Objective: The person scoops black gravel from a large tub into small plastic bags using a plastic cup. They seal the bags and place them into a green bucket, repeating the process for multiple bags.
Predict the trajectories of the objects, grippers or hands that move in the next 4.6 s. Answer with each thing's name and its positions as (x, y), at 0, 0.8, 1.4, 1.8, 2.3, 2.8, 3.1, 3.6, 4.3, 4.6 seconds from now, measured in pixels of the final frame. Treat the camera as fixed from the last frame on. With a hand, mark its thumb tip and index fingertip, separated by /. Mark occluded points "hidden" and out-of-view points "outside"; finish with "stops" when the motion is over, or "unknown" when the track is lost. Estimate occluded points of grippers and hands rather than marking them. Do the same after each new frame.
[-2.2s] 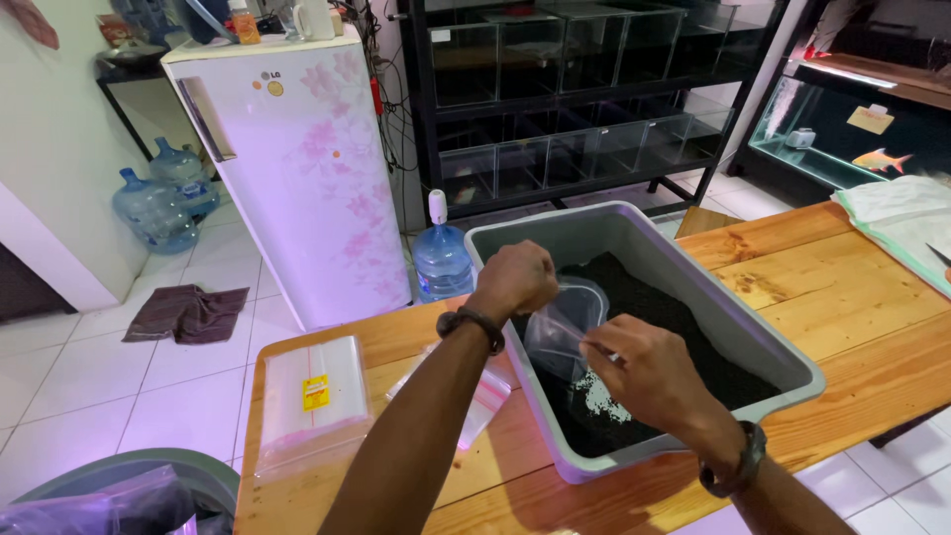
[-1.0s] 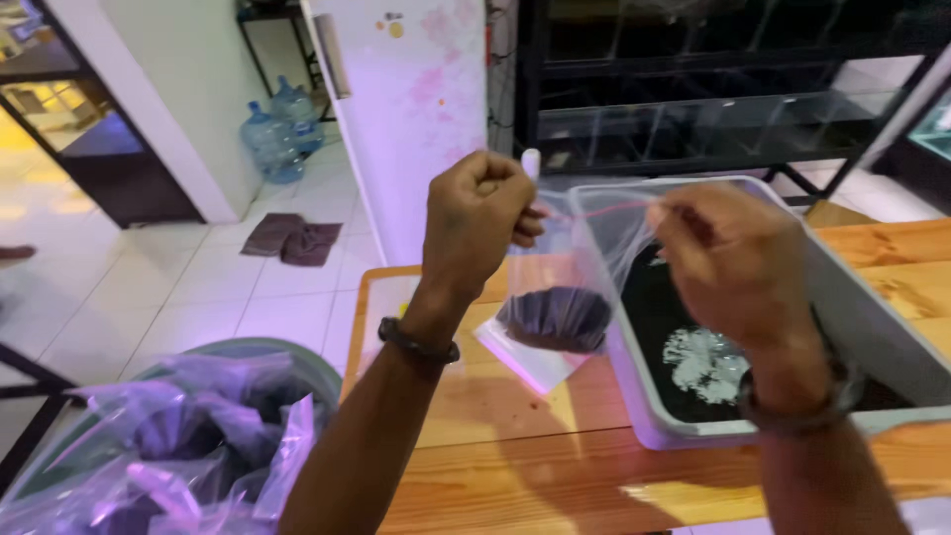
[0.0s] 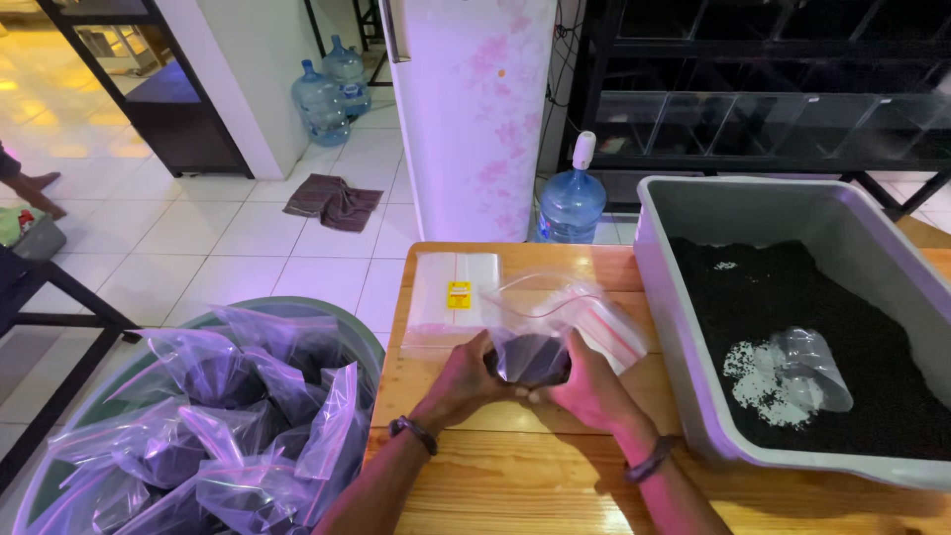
clear zip bag with black gravel: (530, 345) (527, 353) (521, 353) (520, 355) (518, 355) (516, 352) (520, 353) (522, 351) (485, 339) (351, 347)
left hand: (527, 402)/(512, 346) (496, 305)/(507, 303) (520, 307)/(519, 299) (525, 305)/(520, 292) (517, 310)/(515, 302) (471, 290)/(462, 271) (531, 308)/(520, 285) (520, 317)/(504, 283) (430, 326)/(433, 324) (277, 336)/(270, 333)
right hand: (518, 397)/(545, 332) (578, 305)/(561, 308) (568, 303)/(572, 296) (544, 308)/(543, 293) (546, 308)/(540, 304) (545, 304)/(541, 297) (562, 305)/(556, 297) (566, 334)/(583, 308) (517, 307)/(517, 317) (371, 306)/(373, 305)

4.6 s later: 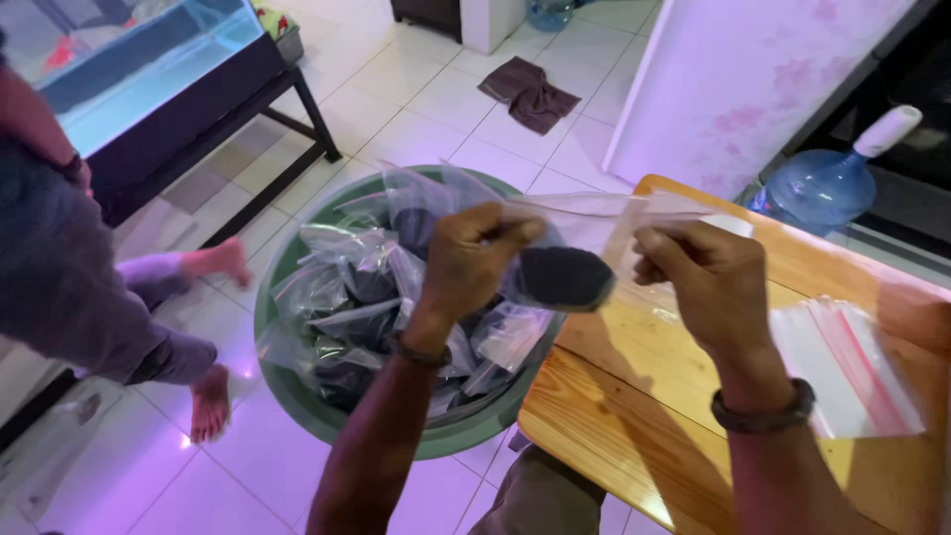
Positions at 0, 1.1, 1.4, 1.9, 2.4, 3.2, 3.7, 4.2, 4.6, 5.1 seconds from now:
clear zip bag with black gravel: (568, 260) (514, 258) (524, 257) (526, 254) (504, 244) stops
clear zip bag with red seal: hidden hidden hidden hidden hidden (859, 366) (822, 361) (857, 363) (854, 288) (779, 325)
left hand: (544, 226)/(537, 220) (512, 231)/(515, 233) (522, 226)/(523, 230) (520, 225)/(518, 223) (584, 239)/(576, 233) (819, 345)/(808, 320) (782, 347)/(781, 308) (828, 354)/(796, 363) (860, 270)/(854, 285) (853, 370)/(831, 372)
right hand: (641, 234)/(642, 233) (543, 259)/(542, 270) (558, 259)/(557, 278) (552, 262)/(557, 275) (583, 260)/(591, 271) (841, 364)/(840, 371) (826, 391)/(848, 387) (812, 378)/(823, 386) (881, 373)/(853, 353) (891, 371)/(857, 362)

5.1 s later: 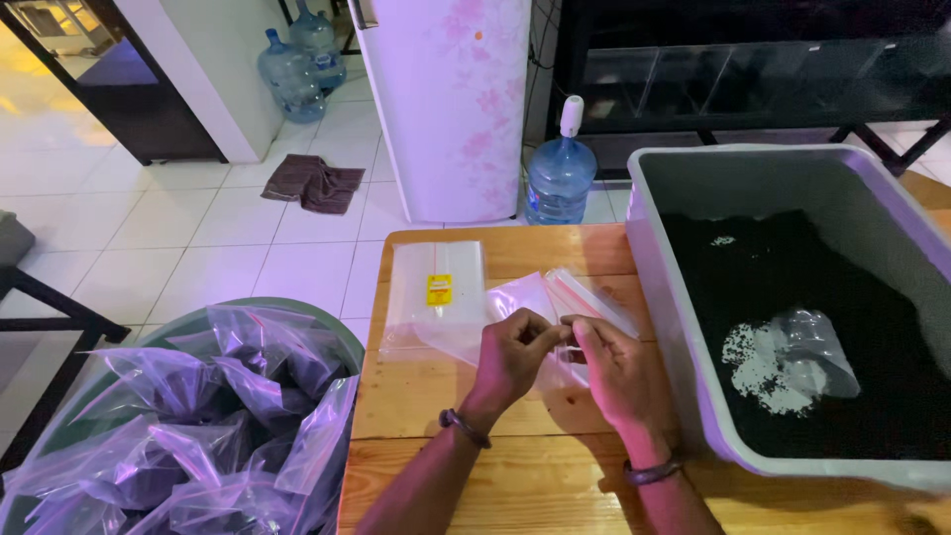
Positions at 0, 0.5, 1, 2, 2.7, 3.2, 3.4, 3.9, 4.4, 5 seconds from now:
clear zip bag with red seal: (502, 322) (499, 330) (500, 327) (495, 324) (538, 331) (603, 336) (645, 344) (821, 271) (800, 283) (774, 269)
left hand: (566, 329)/(555, 337) (576, 353)/(562, 347) (561, 328)/(567, 334) (567, 336)/(557, 345) (545, 320)/(536, 334) (567, 326)/(563, 328) (606, 334)/(610, 324) (781, 237)/(758, 241) (763, 271)/(749, 271) (720, 276)/(712, 276)
right hand: (577, 321)/(560, 323) (574, 325)/(559, 335) (573, 327)/(556, 326) (567, 330)/(557, 331) (590, 321)/(597, 317) (666, 313)/(648, 295) (719, 297)/(699, 291) (858, 315)/(800, 291) (768, 360)/(802, 343) (746, 254)/(758, 238)

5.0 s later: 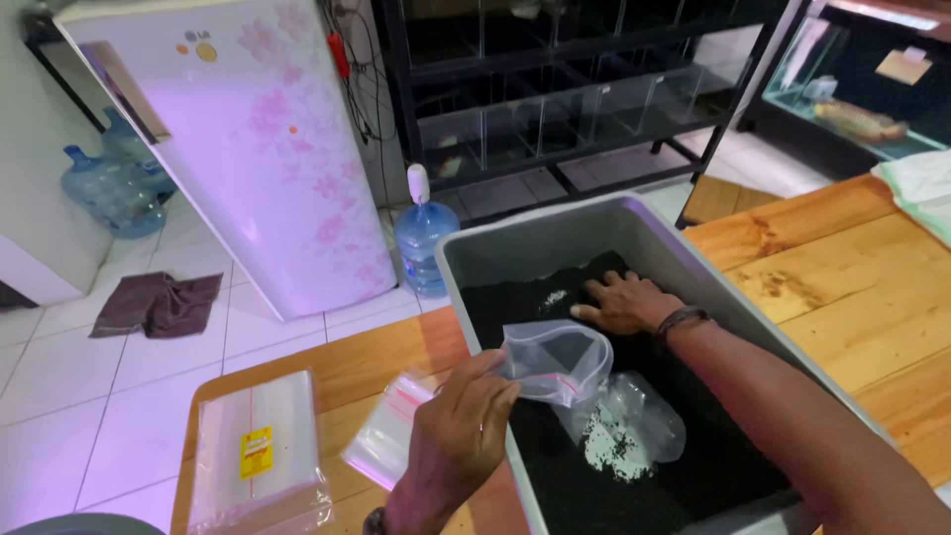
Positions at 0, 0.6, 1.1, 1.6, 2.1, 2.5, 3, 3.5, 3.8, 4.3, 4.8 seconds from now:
clear zip bag with red seal: (557, 369) (556, 373) (564, 378) (556, 382) (550, 405) (546, 409) (549, 439) (555, 433) (558, 436) (555, 395) (561, 382)
left hand: (512, 388)/(506, 387) (511, 391)/(507, 390) (514, 397)/(507, 392) (509, 399)/(503, 398) (498, 420)/(489, 420) (490, 419)/(482, 416) (480, 448)/(463, 449) (492, 446)/(473, 452) (494, 454)/(478, 446) (501, 422)/(488, 415) (513, 409)/(495, 408)
right hand: (573, 312)/(583, 290) (621, 407)/(649, 421) (558, 291)/(583, 269) (575, 408)/(587, 417) (535, 301)/(550, 275) (480, 347)/(504, 351) (552, 375)/(577, 383) (462, 299)/(467, 315) (513, 382)/(517, 388) (577, 357)/(585, 349) (599, 303)/(601, 298)

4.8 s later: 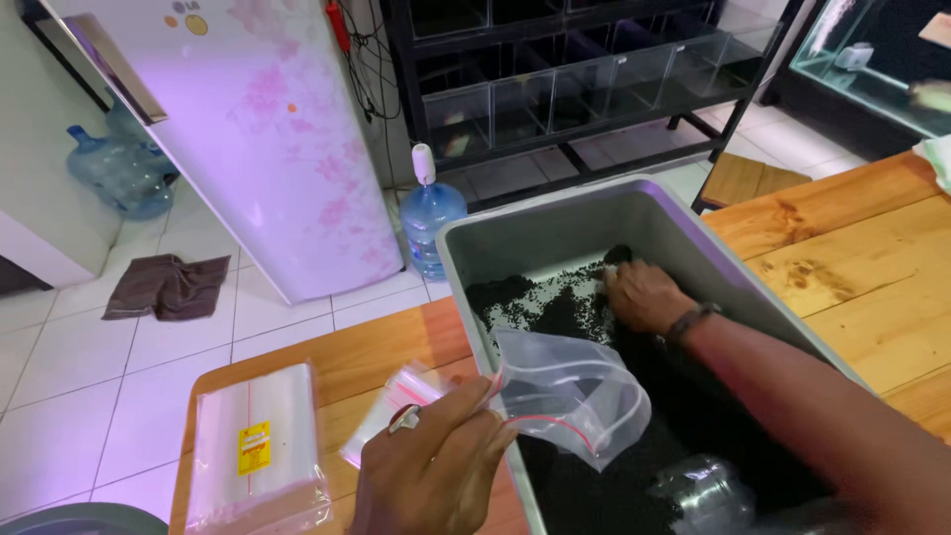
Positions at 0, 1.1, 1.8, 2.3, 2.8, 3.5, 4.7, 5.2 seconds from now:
clear zip bag with red seal: (571, 395) (569, 398) (559, 395) (595, 368) (592, 392) (629, 352) (607, 411) (596, 412)
clear plastic cup: (704, 496) (704, 496) (704, 496) (704, 496) (704, 496) (704, 496) (702, 482) (729, 446)
left hand: (515, 424)/(496, 423) (514, 426)/(498, 421) (505, 404)/(496, 407) (555, 387)/(565, 373) (544, 386)/(558, 364) (582, 413)/(562, 414) (578, 431)/(588, 422) (563, 431)/(583, 426)
right hand: (611, 289)/(614, 284) (557, 314)/(538, 296) (571, 456)/(592, 459) (623, 353)/(637, 312) (628, 454)/(627, 400) (682, 426)/(681, 414) (717, 512)/(683, 459) (788, 469)/(705, 401)

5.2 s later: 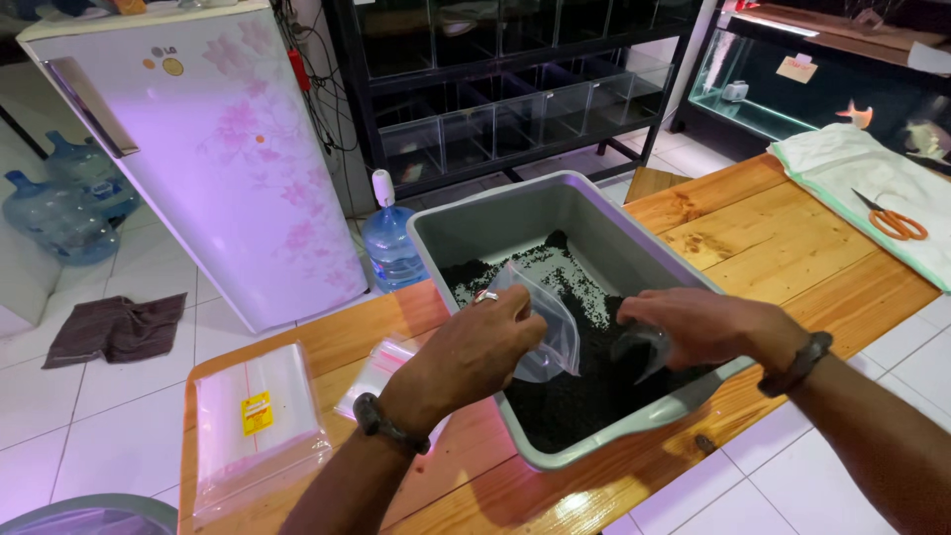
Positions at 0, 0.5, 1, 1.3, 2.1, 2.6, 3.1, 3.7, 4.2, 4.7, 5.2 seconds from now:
clear plastic cup: (640, 351) (617, 339) (612, 348) (636, 316) (588, 285) (616, 306) (590, 344) (617, 281) (573, 283) (607, 351) (609, 344)
left hand: (517, 344)/(531, 336) (524, 350)/(529, 339) (542, 347)/(541, 335) (542, 330)/(537, 320) (541, 341)/(539, 328) (528, 351)/(520, 343) stops
right hand: (680, 358)/(622, 323) (654, 347)/(610, 321) (616, 369)/(587, 346) (634, 350)/(608, 300) (621, 288)/(571, 262) (655, 307)/(616, 282) (609, 361)/(565, 340) (624, 314)/(599, 260) (615, 277)/(565, 266) (639, 351)/(592, 339) (637, 382)/(595, 344)

